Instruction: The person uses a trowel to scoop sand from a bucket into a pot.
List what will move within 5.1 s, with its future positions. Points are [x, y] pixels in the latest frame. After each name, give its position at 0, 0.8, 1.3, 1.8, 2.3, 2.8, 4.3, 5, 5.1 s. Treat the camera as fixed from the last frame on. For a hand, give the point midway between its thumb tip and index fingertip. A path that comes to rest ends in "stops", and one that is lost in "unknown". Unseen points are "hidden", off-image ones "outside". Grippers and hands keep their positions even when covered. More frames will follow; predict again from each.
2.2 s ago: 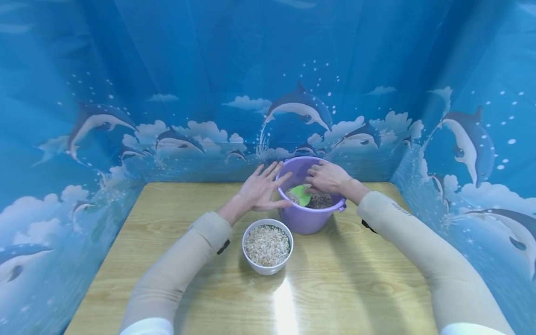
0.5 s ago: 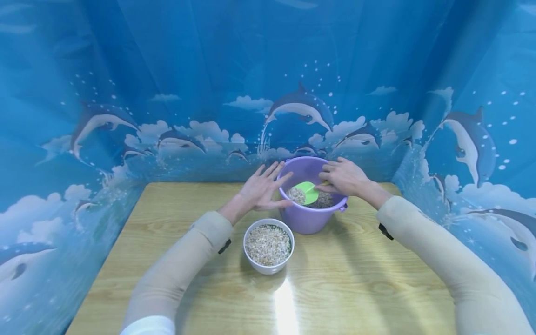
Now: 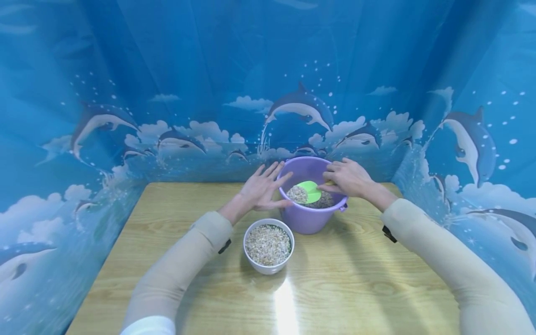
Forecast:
green leaf-shaped trowel: [310, 191] [313, 188] [314, 188] [314, 188] [314, 192] [313, 200] [299, 218] stops
right hand: [322, 188] [327, 187] [328, 187] [330, 186] [330, 189] [328, 196] [313, 211] [309, 213] [307, 213]

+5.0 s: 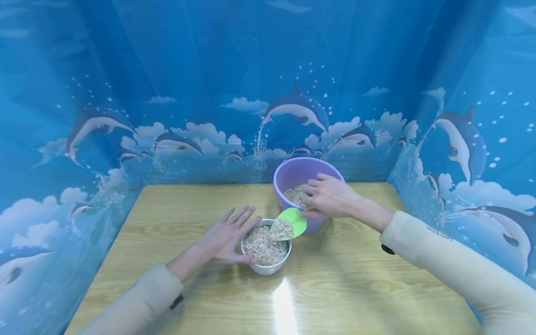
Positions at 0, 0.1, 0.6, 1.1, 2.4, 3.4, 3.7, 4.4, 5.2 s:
green leaf-shaped trowel: [293, 221] [293, 221] [293, 221] [292, 219] [294, 216] [295, 220] [297, 217] [305, 200] [310, 189]
right hand: [305, 213] [304, 213] [300, 213] [298, 210] [301, 204] [310, 211] [315, 207] [325, 194] [329, 184]

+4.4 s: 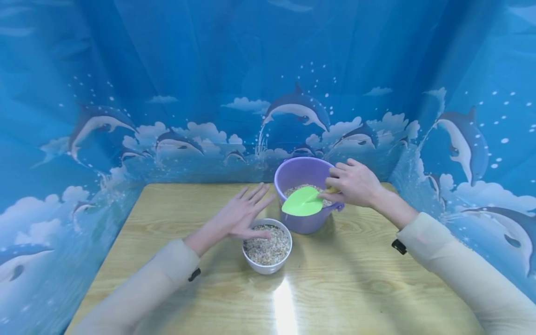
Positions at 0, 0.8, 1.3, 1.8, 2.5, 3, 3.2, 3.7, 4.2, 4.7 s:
green leaf-shaped trowel: [306, 200] [311, 189] [310, 188] [312, 184] [313, 185] [313, 186] [313, 186] [312, 189] [310, 193] [309, 195]
left hand: [275, 214] [285, 195] unknown
right hand: [326, 194] [330, 184] [327, 184] [326, 177] [319, 177] [319, 178] [319, 178] [317, 182] [314, 186] [312, 188]

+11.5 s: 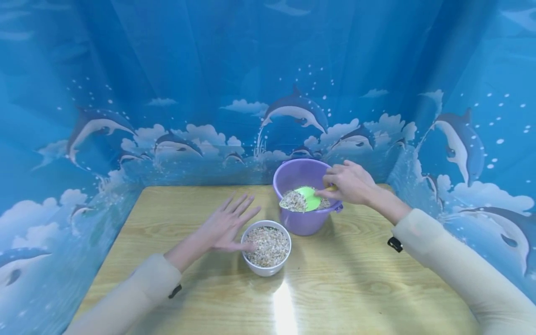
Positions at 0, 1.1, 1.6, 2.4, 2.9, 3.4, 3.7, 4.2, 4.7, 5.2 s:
green leaf-shaped trowel: [307, 198] [289, 215] [283, 217] [281, 218] [281, 217] [284, 214] [284, 211] [287, 209] [288, 209] [292, 204]
left hand: [257, 227] [256, 240] [255, 240] unknown
right hand: [321, 194] [303, 208] [295, 209] [287, 207] [287, 206] [288, 203] [290, 199] [293, 197] [299, 198] [309, 196]

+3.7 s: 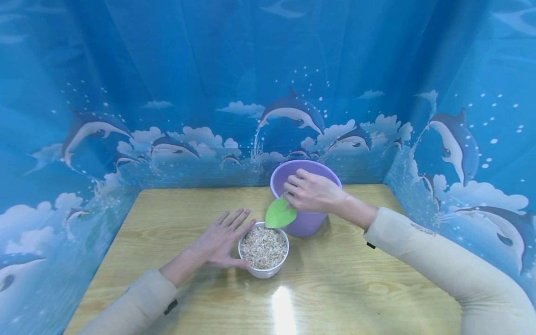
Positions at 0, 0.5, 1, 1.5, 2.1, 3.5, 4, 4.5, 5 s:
green leaf-shaped trowel: [281, 212] [284, 210] [285, 210] [289, 205] [299, 196] [313, 195] stops
right hand: [287, 200] [290, 198] [296, 199] [306, 197] [318, 190] [326, 189] [323, 186] stops

